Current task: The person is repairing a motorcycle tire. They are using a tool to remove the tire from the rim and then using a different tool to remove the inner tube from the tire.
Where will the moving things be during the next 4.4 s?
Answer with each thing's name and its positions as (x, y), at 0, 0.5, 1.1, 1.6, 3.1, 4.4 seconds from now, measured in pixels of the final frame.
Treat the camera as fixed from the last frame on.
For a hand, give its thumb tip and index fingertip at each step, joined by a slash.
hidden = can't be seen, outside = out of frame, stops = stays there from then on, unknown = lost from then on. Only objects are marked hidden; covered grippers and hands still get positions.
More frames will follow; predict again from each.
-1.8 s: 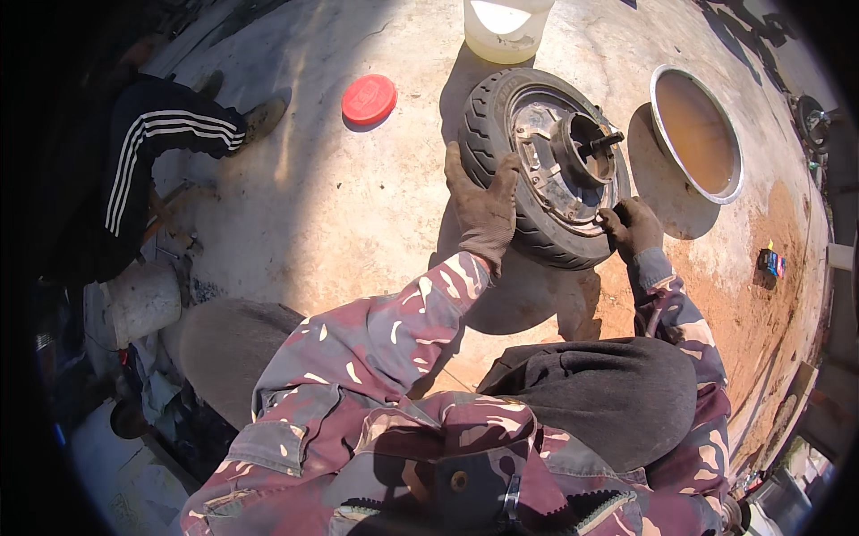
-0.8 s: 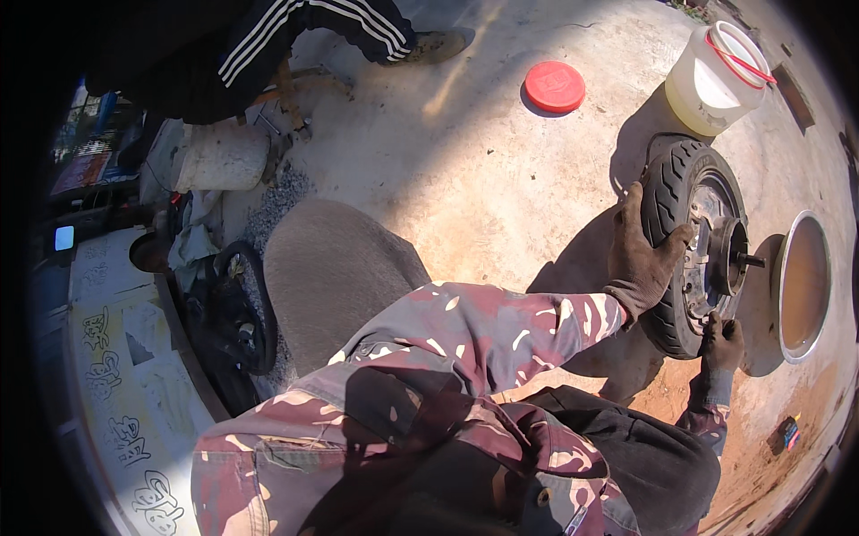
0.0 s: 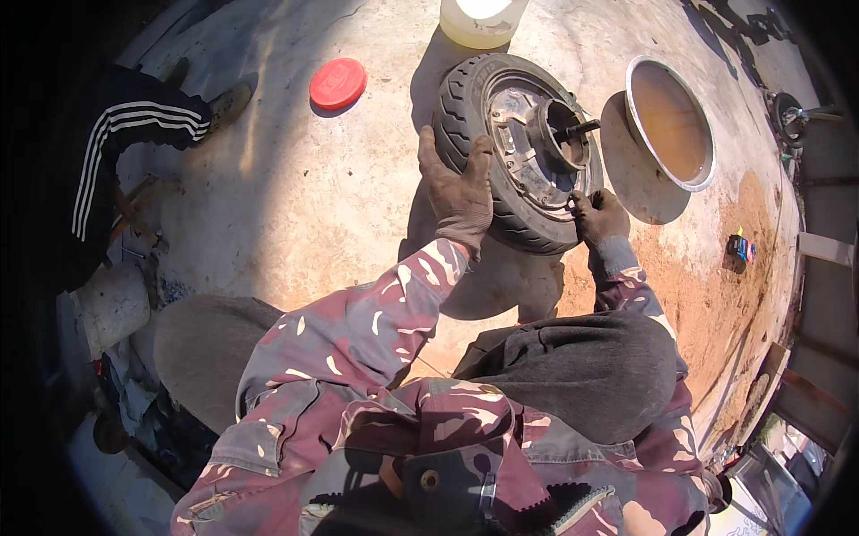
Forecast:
scooter wheel with black tire and hub motor: (518, 153) (518, 151) (519, 152) (496, 81) (522, 148) (522, 148)
left hand: (490, 148)/(428, 130) (479, 146)/(433, 122) (480, 142)/(429, 128) (666, 272)/(712, 134) (258, 23)/(314, 31) (292, 30)/(329, 41)

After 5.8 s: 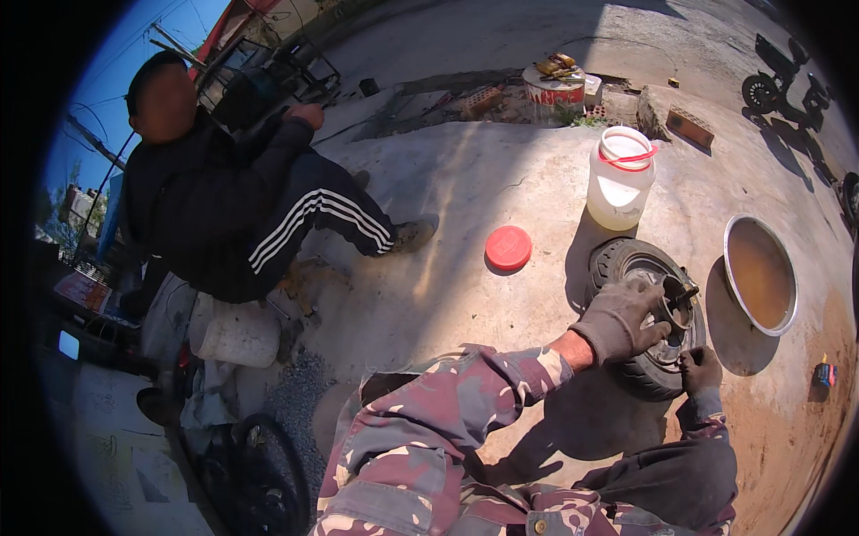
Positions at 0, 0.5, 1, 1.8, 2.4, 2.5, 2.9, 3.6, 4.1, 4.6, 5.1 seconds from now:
left hand: (660, 333)/(661, 298) (643, 339)/(645, 326) (642, 342)/(637, 338) (643, 344)/(641, 333) (643, 342)/(643, 332) (643, 341)/(644, 333) (645, 344)/(643, 333) (645, 346)/(645, 337) (654, 342)/(655, 324) (632, 287)/(593, 263) (631, 294)/(593, 269)
right hand: (684, 355)/(691, 359) (680, 357)/(689, 362) (677, 356)/(688, 360) (660, 360)/(665, 357) (660, 362)/(666, 357) (661, 363)/(666, 357) (664, 365)/(667, 359) (658, 363)/(669, 362) (664, 361)/(676, 360) (665, 362)/(678, 363) (662, 369)/(674, 374)

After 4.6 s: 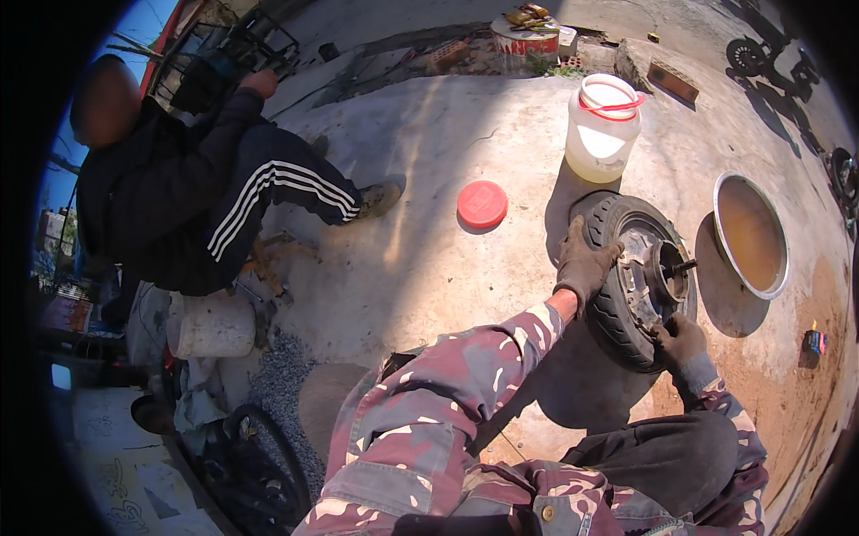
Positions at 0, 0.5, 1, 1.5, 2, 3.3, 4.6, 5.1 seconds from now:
right hand: (656, 327)/(668, 328) (652, 334)/(664, 339) (654, 336)/(666, 342) (651, 338)/(662, 346) (653, 336)/(664, 341) stops

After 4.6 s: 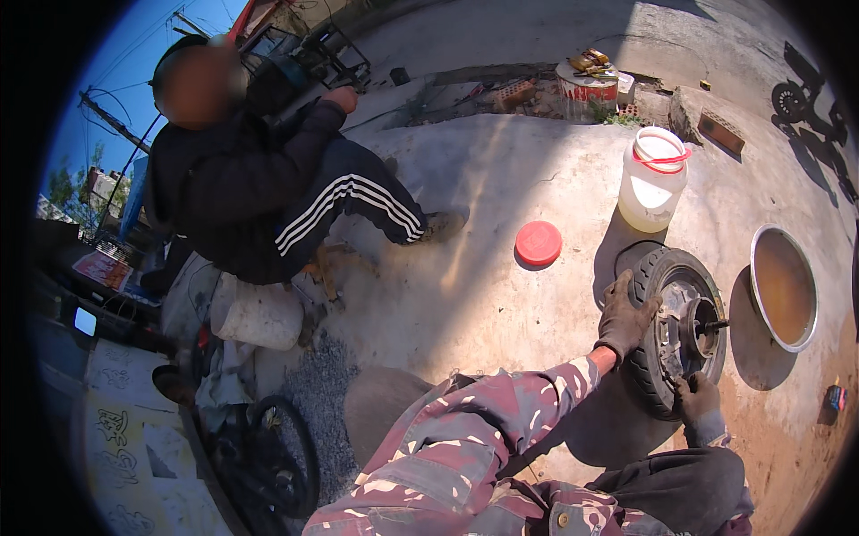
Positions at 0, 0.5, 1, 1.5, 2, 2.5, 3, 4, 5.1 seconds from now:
left hand: (658, 300)/(624, 273) (656, 299)/(625, 270) (650, 301)/(620, 272) (639, 293)/(615, 272) (634, 294)/(637, 281) (638, 289)/(622, 273) (642, 298)/(626, 277) (654, 331)/(606, 313) (657, 319)/(613, 302)
right hand: (680, 381)/(690, 388) (680, 380)/(691, 388) (676, 380)/(684, 388) (677, 374)/(682, 381) (672, 375)/(678, 381) (677, 377)/(681, 377) (680, 382)/(686, 384) (708, 364)/(717, 369) (703, 379)/(710, 386)

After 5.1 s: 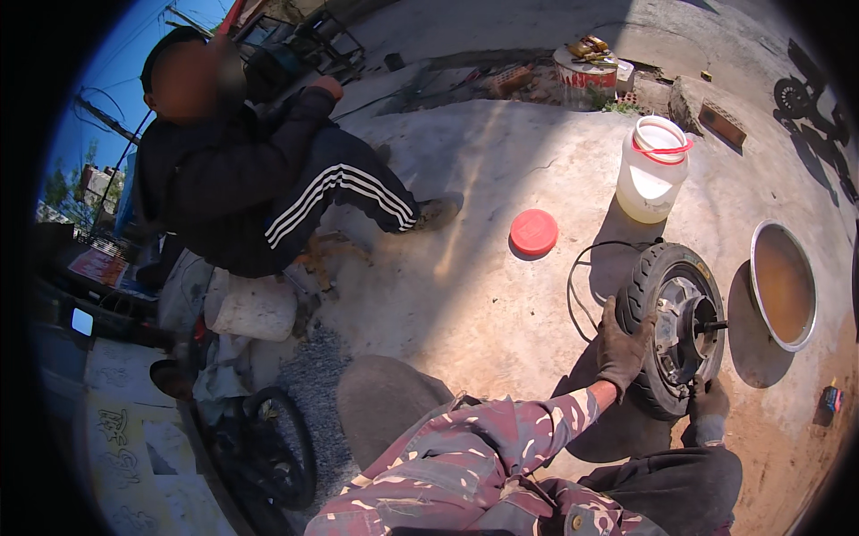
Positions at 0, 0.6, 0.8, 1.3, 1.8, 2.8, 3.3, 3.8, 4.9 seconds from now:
left hand: (654, 318)/(608, 298) (630, 322)/(628, 299) (622, 312)/(625, 285) (650, 308)/(606, 293) (652, 306)/(608, 291) (651, 306)/(608, 291) (649, 307)/(608, 290) (650, 309)/(608, 294) (624, 306)/(628, 287)
right hand: (698, 378)/(705, 385) (692, 374)/(699, 386) (693, 371)/(700, 383) (699, 378)/(705, 383) (700, 378)/(706, 380) (699, 374)/(706, 383) (699, 375)/(707, 382) (698, 372)/(705, 380) (710, 363)/(714, 362)

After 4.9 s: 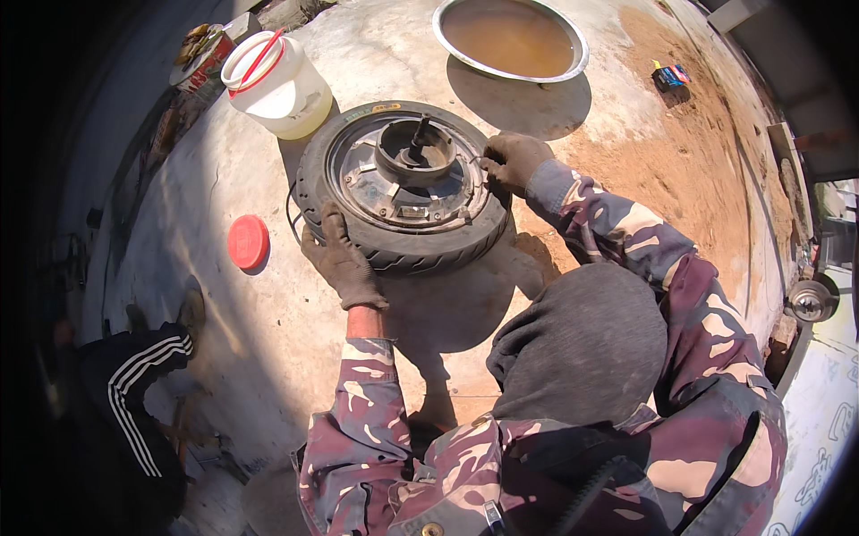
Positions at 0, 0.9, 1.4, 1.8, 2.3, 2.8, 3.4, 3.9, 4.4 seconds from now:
right hand: (483, 163)/(489, 155) (488, 151)/(474, 144) (486, 149)/(476, 145) (480, 145)/(479, 144) (478, 147)/(478, 146) (480, 148)/(475, 146) (471, 155)/(478, 145) (474, 154)/(484, 146) (487, 178)/(491, 169)

